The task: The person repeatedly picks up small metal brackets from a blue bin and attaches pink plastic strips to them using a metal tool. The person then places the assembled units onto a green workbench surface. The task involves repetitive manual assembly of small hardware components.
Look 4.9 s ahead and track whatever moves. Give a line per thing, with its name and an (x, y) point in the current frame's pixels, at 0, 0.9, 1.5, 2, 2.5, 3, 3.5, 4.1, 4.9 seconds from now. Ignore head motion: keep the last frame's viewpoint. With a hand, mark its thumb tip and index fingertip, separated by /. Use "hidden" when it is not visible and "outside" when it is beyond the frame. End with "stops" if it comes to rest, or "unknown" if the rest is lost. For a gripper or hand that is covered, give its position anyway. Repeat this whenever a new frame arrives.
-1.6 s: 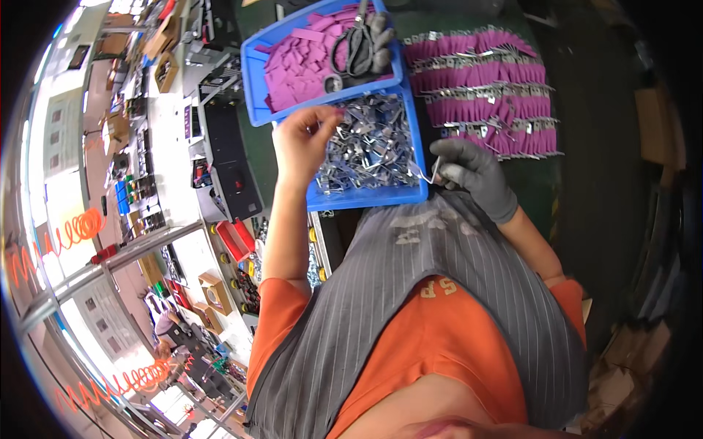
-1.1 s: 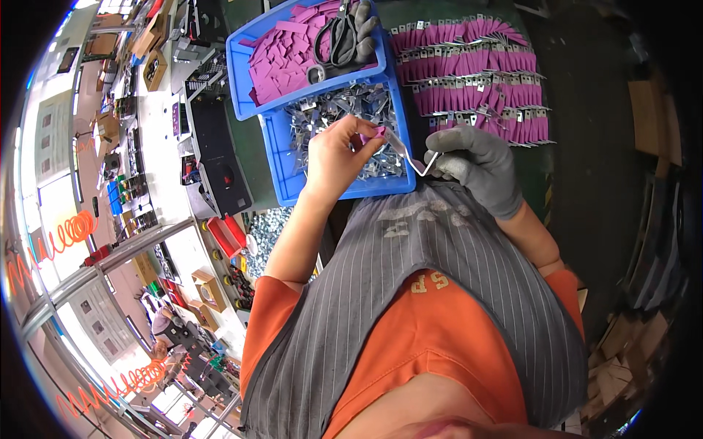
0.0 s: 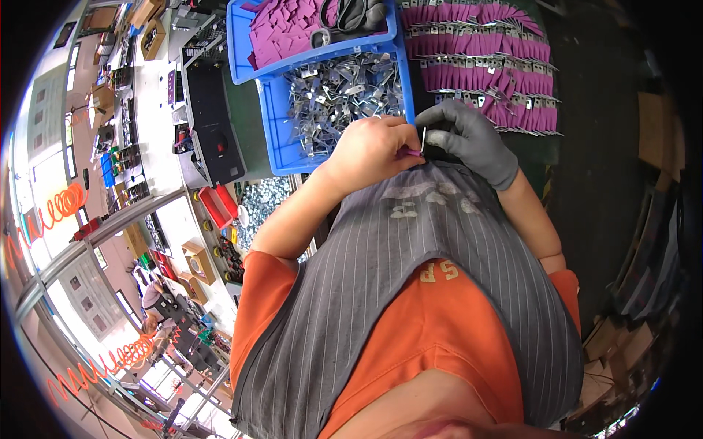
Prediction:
bent metal bracket: hidden (375, 108) (401, 135) (408, 140) (425, 129) (429, 132) (437, 103) hidden hidden
pink plastic sleeve: hidden hidden hidden (263, 24) (385, 100) (400, 118) (433, 89) hidden hidden
left hand: (413, 161)/(409, 149) (389, 110)/(385, 107) (267, 33)/(264, 32) (267, 19)/(272, 21) (390, 104)/(379, 102) (401, 126)/(404, 111) (384, 122)/(379, 98) (393, 106)/(391, 98) (337, 84)/(348, 70)
right hand: (431, 137)/(421, 124) (435, 122)/(430, 100) (416, 137)/(402, 123) (421, 138)/(408, 125) (454, 129)/(441, 108) (448, 123)/(432, 103) (449, 106)/(451, 99) (445, 111)/(439, 96) (445, 102)/(430, 96)

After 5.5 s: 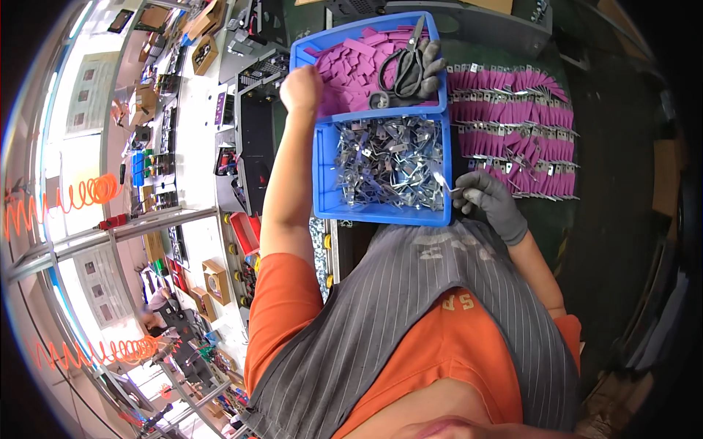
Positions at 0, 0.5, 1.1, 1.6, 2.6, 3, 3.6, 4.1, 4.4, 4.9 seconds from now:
bent metal bracket: (447, 189) (456, 191) (470, 208) (453, 209) hidden hidden hidden hidden hidden hidden
pink plastic sleeve: hidden (422, 163) (436, 191) (441, 210) hidden hidden hidden hidden hidden hidden
bent metal bracket: hidden hidden hidden hidden hidden (443, 187) (437, 202) (438, 200) (449, 192) (475, 203)
pink plastic sleeve: hidden hidden hidden hidden hidden hidden hidden hidden (371, 102) (430, 169)
left hand: (314, 68)/(309, 75) (419, 167)/(415, 164) (434, 201)/(441, 184) (444, 217)/(448, 204) (410, 173)/(403, 173) (438, 193)/(437, 198) (317, 77)/(316, 81) (308, 73)/(305, 75) (366, 109)/(367, 108) (434, 171)/(426, 169)
right hand: (469, 192)/(458, 183) (486, 198)/(475, 185) (494, 200)/(478, 188) (466, 201)/(458, 192) (483, 178)/(481, 168) (442, 200)/(436, 175) (454, 205)/(444, 194) (449, 204)/(441, 193) (465, 195)/(455, 186) (504, 208)/(496, 197)

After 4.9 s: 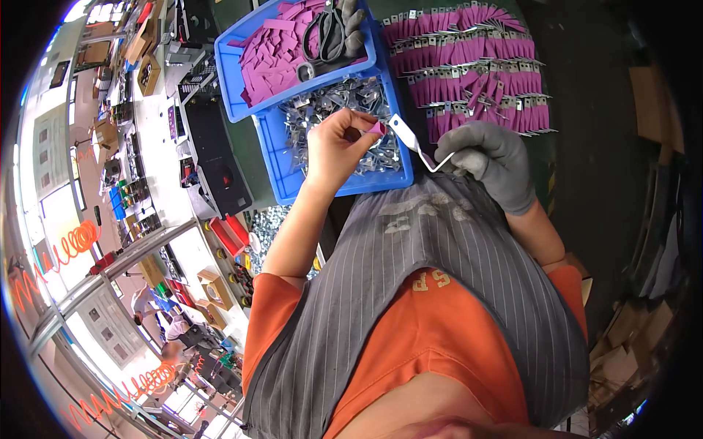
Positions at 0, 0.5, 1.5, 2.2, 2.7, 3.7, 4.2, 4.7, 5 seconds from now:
bent metal bracket: (423, 158) (428, 159) (470, 97) hidden hidden hidden hidden hidden hidden
pink plastic sleeve: (376, 130) (399, 150) (478, 84) hidden hidden hidden hidden hidden hidden
bent metal bracket: hidden hidden hidden (345, 144) (396, 157) (406, 152) (408, 158) (422, 168) (414, 162)
pink plastic sleeve: hidden hidden hidden hidden hidden hidden (358, 125) (388, 149) (392, 163)
left hand: (380, 131)/(371, 131) (401, 159)/(402, 142) (346, 147)/(343, 132) (352, 164)/(349, 152) (355, 137)/(356, 124) (243, 72)/(242, 76) (359, 127)/(346, 127) (387, 157)/(389, 140) (396, 173)/(398, 158)
right hand: (460, 156)/(447, 146) (448, 139)/(433, 130) (481, 102)/(479, 90) (442, 129)/(436, 110) (406, 157)/(396, 153) (429, 159)/(414, 151) (442, 165)/(433, 157) (453, 154)/(432, 151) (425, 149)/(412, 132)

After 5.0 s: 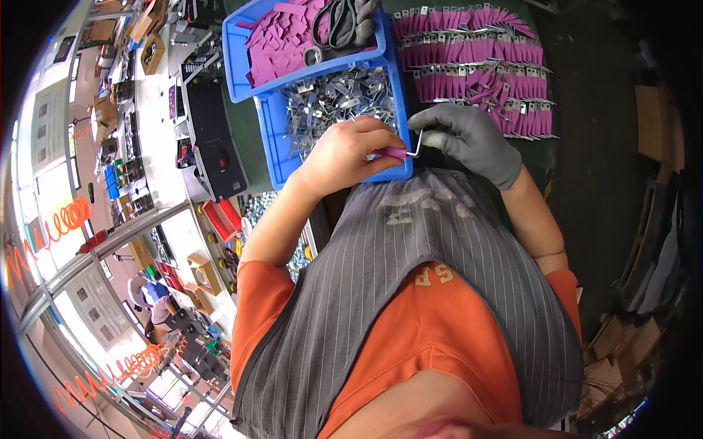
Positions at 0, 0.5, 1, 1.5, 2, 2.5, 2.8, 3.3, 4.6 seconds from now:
bent metal bracket: (415, 153) (437, 113) hidden hidden hidden hidden hidden hidden hidden
pink plastic sleeve: (393, 153) (431, 93) hidden hidden hidden hidden hidden hidden hidden
bent metal bracket: hidden hidden hidden (396, 147) (405, 154) (406, 154) (406, 155) (419, 147) (407, 152)
pink plastic sleeve: hidden hidden hidden hidden hidden hidden (259, 56) (372, 114) (390, 140)
left hand: (396, 163)/(400, 148) (351, 130)/(349, 116) (356, 144)/(353, 140) (395, 154)/(390, 149) (265, 66)/(261, 63) (282, 69)/(271, 69) (258, 52)/(259, 53) (372, 119)/(362, 117) (389, 148)/(398, 128)
right hand: (427, 141)/(416, 123) (455, 118)/(453, 107) (470, 111)/(468, 98) (408, 152)/(398, 137) (418, 148)/(407, 140) (419, 150)/(408, 143) (418, 150)/(407, 142) (453, 139)/(439, 120) (433, 145)/(422, 138)

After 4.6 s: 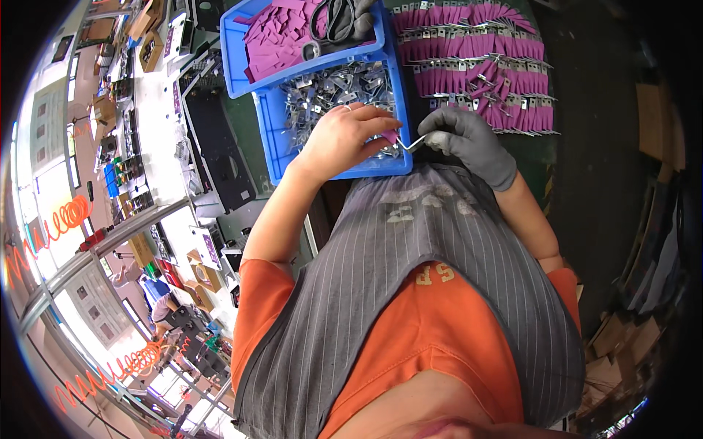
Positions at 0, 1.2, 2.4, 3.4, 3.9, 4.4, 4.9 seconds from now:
bent metal bracket: hidden hidden (397, 158) (407, 147) (420, 154) (402, 151) (488, 73)
pink plastic sleeve: hidden hidden (263, 64) (370, 116) (386, 137) (388, 154) (487, 62)
left hand: (388, 143)/(397, 123) (351, 146)/(353, 139) (274, 61)/(269, 55) (369, 121)/(360, 115) (388, 144)/(389, 129) (398, 161)/(393, 151) (339, 140)/(340, 133)
right hand: (433, 140)/(422, 133) (447, 118)/(442, 104) (410, 154)/(395, 149) (444, 147)/(423, 133) (444, 138)/(426, 126) (411, 138)/(406, 126) (499, 87)/(501, 73)

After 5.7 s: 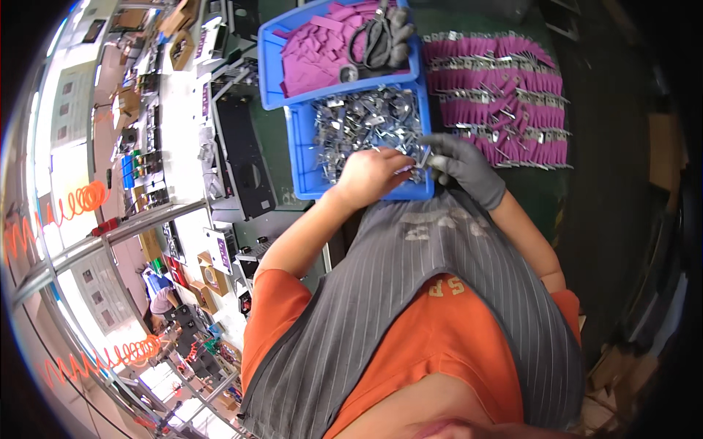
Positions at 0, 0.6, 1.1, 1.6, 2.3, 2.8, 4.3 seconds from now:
bent metal bracket: (423, 161) (416, 178) (417, 179) (425, 173) (450, 177) (444, 182) hidden
pink plastic sleeve: hidden hidden hidden (362, 85) (412, 144) (422, 177) hidden
left hand: (407, 176)/(409, 164) (304, 75)/(299, 66) (293, 61)/(288, 52) (361, 95)/(356, 92) (410, 147)/(412, 135) (425, 185)/(429, 174) (289, 60)/(286, 62)
right hand: (433, 160)/(421, 145) (434, 172)/(422, 163) (434, 171)/(422, 163) (443, 166)/(431, 155) (480, 171)/(464, 158) (458, 170)/(448, 158) (458, 166)/(452, 157)

